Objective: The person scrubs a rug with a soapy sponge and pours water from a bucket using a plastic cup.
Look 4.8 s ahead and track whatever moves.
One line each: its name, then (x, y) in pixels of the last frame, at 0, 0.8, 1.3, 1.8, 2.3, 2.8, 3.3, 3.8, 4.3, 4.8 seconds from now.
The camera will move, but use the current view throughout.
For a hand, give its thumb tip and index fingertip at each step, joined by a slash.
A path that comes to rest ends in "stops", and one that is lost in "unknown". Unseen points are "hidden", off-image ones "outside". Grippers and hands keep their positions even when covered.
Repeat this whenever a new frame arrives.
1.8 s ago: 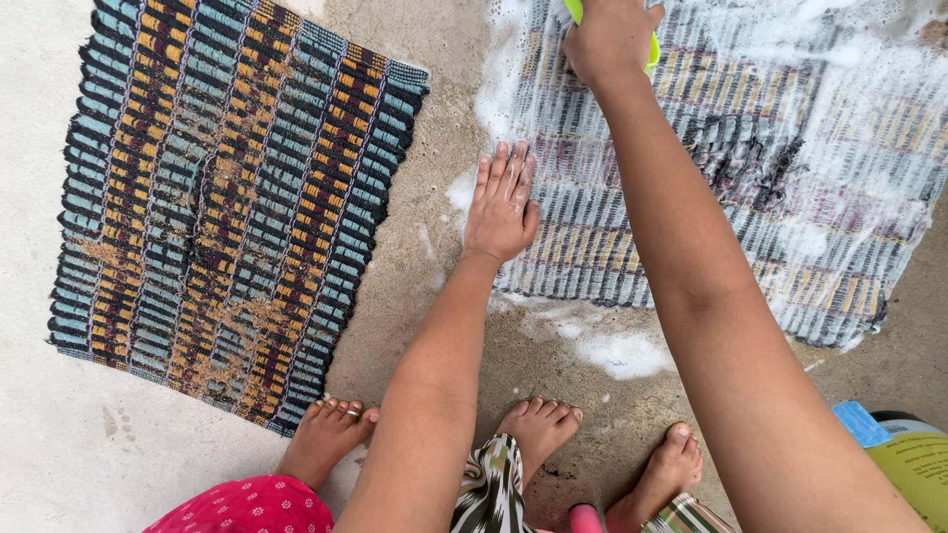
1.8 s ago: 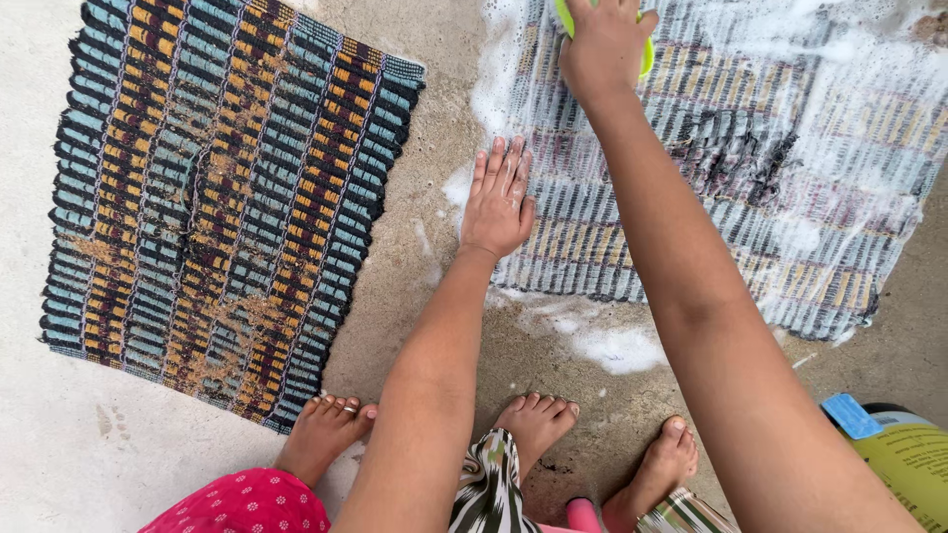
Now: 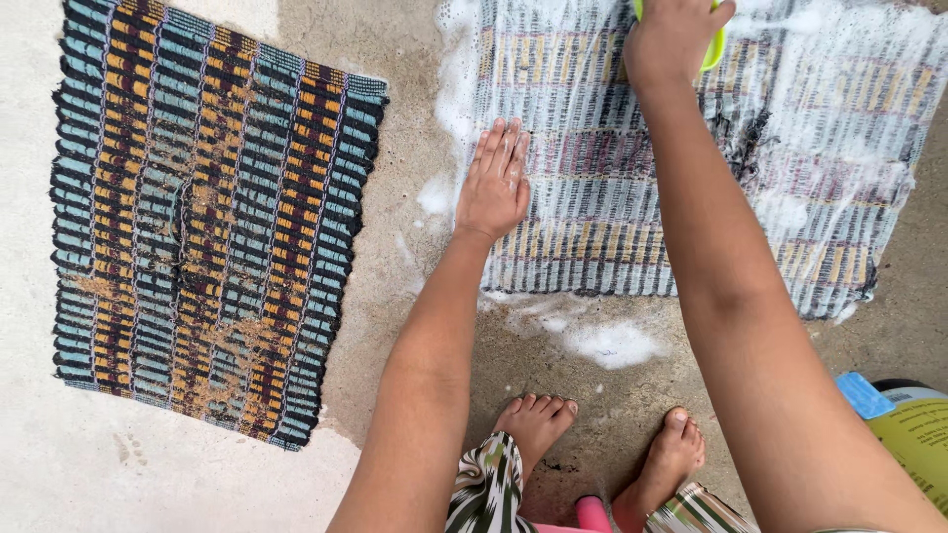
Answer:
lime green scrub brush: hidden (624, 220) (623, 223) (623, 222) (623, 222) (622, 220) (621, 221) (623, 222) (622, 221) (567, 266)

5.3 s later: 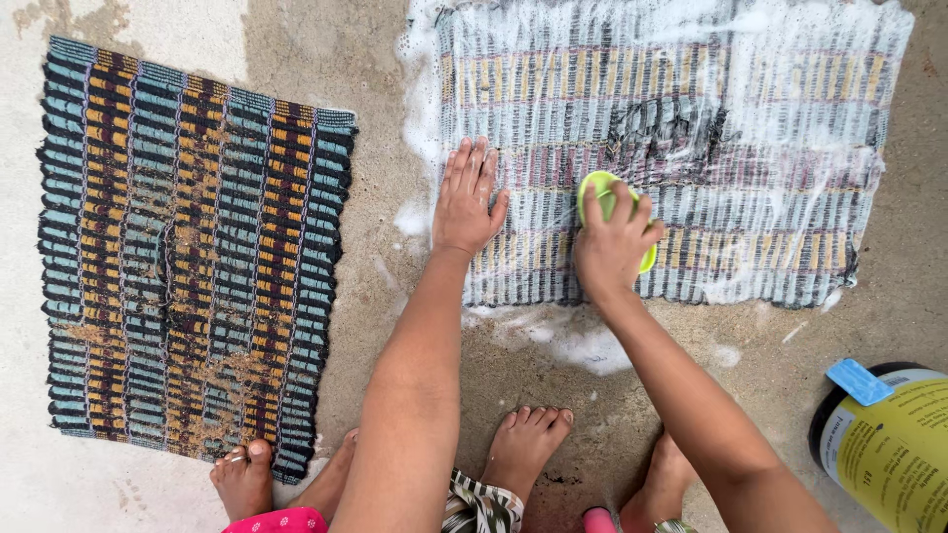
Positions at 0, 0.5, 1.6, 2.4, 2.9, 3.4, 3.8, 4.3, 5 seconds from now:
lime green scrub brush: (616, 221) (823, 123) (689, 194) stops
right hand: (605, 223)/(602, 189) (777, 137)/(811, 91) (666, 191)/(674, 158) (661, 188)/(671, 155) (661, 188)/(669, 156) (663, 185)/(671, 153) (663, 190)/(669, 158) (665, 193)/(672, 167) (665, 191)/(671, 167)

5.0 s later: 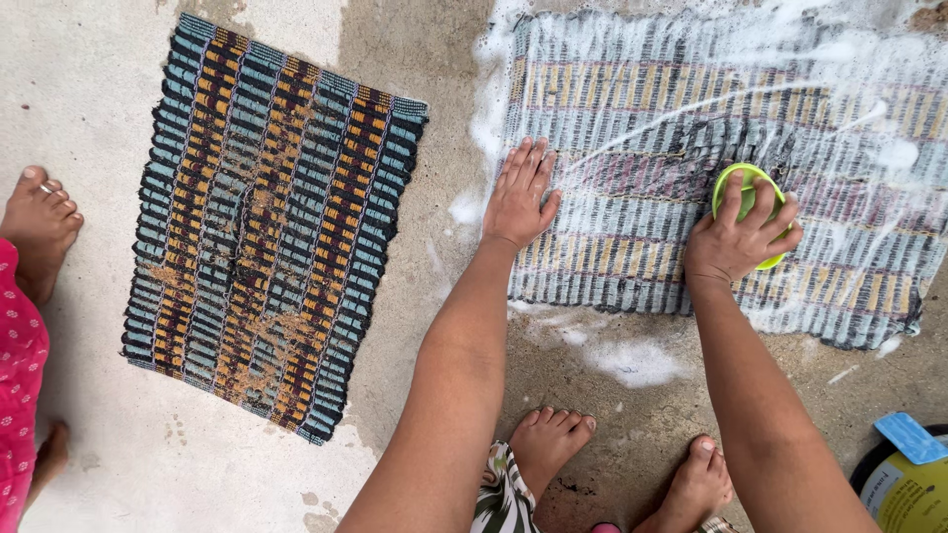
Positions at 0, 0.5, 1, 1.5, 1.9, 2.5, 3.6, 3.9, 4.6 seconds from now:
lime green scrub brush: (751, 215) (747, 214) (750, 219) (743, 226) (749, 227) (557, 326) (834, 341) (822, 344) (817, 334)
left hand: (556, 187)/(552, 148) (554, 188)/(550, 148) (554, 189)/(548, 150) (552, 204)/(545, 166) (553, 204)/(547, 165) (533, 212)/(527, 174) (713, 288)/(729, 243) (724, 318)/(743, 274) (724, 318)/(743, 281)
right hand: (726, 210)/(735, 183) (724, 211)/(731, 184) (726, 212)/(737, 183) (723, 223)/(733, 197) (724, 226)/(733, 197) (561, 332)/(542, 300) (814, 335)/(858, 298) (899, 338)/(934, 335) (793, 339)/(852, 330)

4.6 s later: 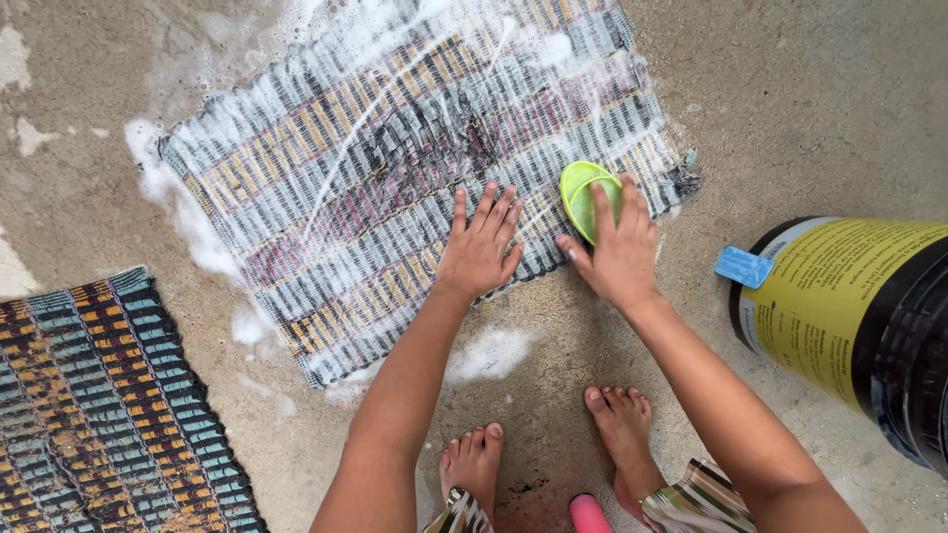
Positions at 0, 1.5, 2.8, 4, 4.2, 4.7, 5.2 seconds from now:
lime green scrub brush: (597, 204) (732, 31) (493, 37) outside (669, 30) (720, 205) (730, 272)
wet soapy striped rug: (424, 175) (424, 175) (424, 175) (424, 175) (424, 175) (424, 175) (427, 199)
left hand: (522, 243)/(519, 200) (493, 225)/(473, 186) (418, 225)/(381, 183) (415, 230)/(375, 188) (416, 231)/(377, 190) (409, 375)/(399, 322) (360, 386)/(373, 356)
right hand: (585, 220)/(617, 183) (688, 56)/outside (498, 71)/(480, 18) outside (650, 74)/(665, 8) (679, 218)/(717, 165) (633, 194)/(679, 173)

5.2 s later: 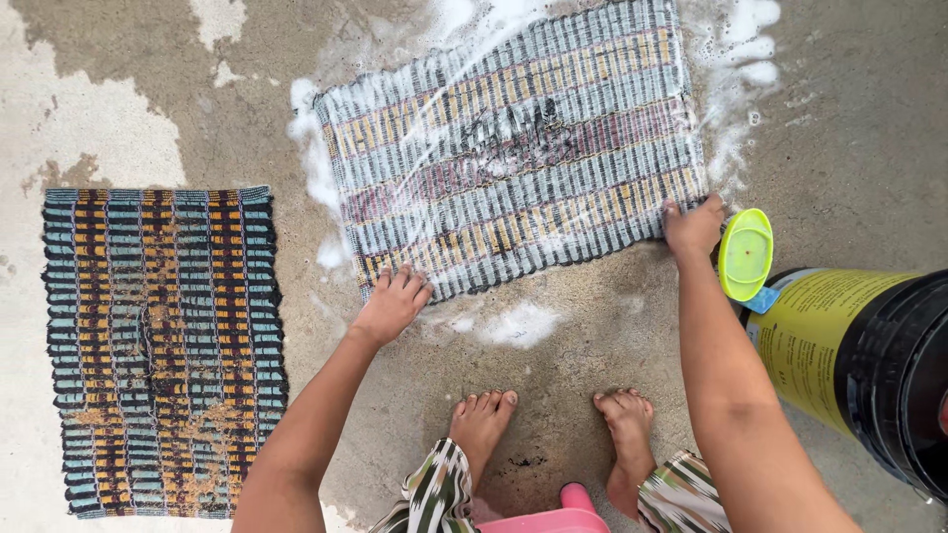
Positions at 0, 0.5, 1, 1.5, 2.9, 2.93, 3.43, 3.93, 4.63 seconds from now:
wet soapy striped rug: (514, 150) (539, 178) (542, 238) (521, 177) (564, 189) stops
left hand: (408, 304)/(427, 282) (361, 286)/(363, 290) (263, 181)/(267, 180) (415, 283)/(388, 247) (691, 310)/(700, 291) (684, 303)/(692, 285) (705, 249)/(711, 244) (820, 255)/(833, 248) outside
right hand: (672, 205)/(713, 197) (796, 179)/(791, 189) (836, 73)/(820, 79) (601, 236)/(596, 205) outside outside outside/(935, 419) unknown

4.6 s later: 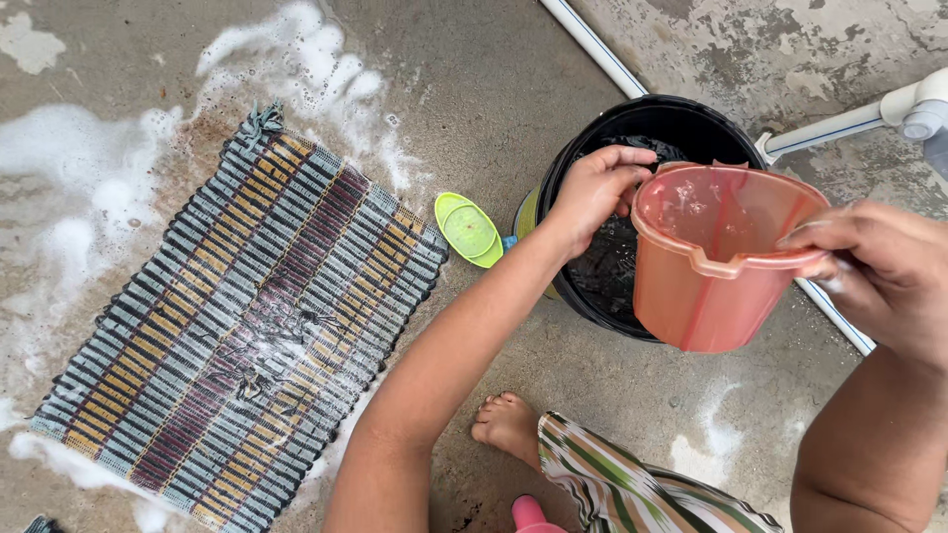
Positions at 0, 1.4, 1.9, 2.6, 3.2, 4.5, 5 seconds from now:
salmon pink plastic mug: (718, 255) (364, 409) (379, 326) (277, 373) (550, 182) (339, 302) (348, 352)
left hand: (645, 172)/(658, 164) (286, 451)/(309, 396) (277, 290)/(343, 276) (167, 368)/(238, 333) (326, 310)/(323, 293) (280, 316)/(282, 303) (281, 380)/(285, 349)
right hand: (797, 264)/(804, 244) (398, 383)/(383, 364) (347, 258)/(346, 271) (372, 276)/(340, 253) (511, 242)/(517, 224) (376, 356)/(372, 336) (377, 352)/(381, 323)

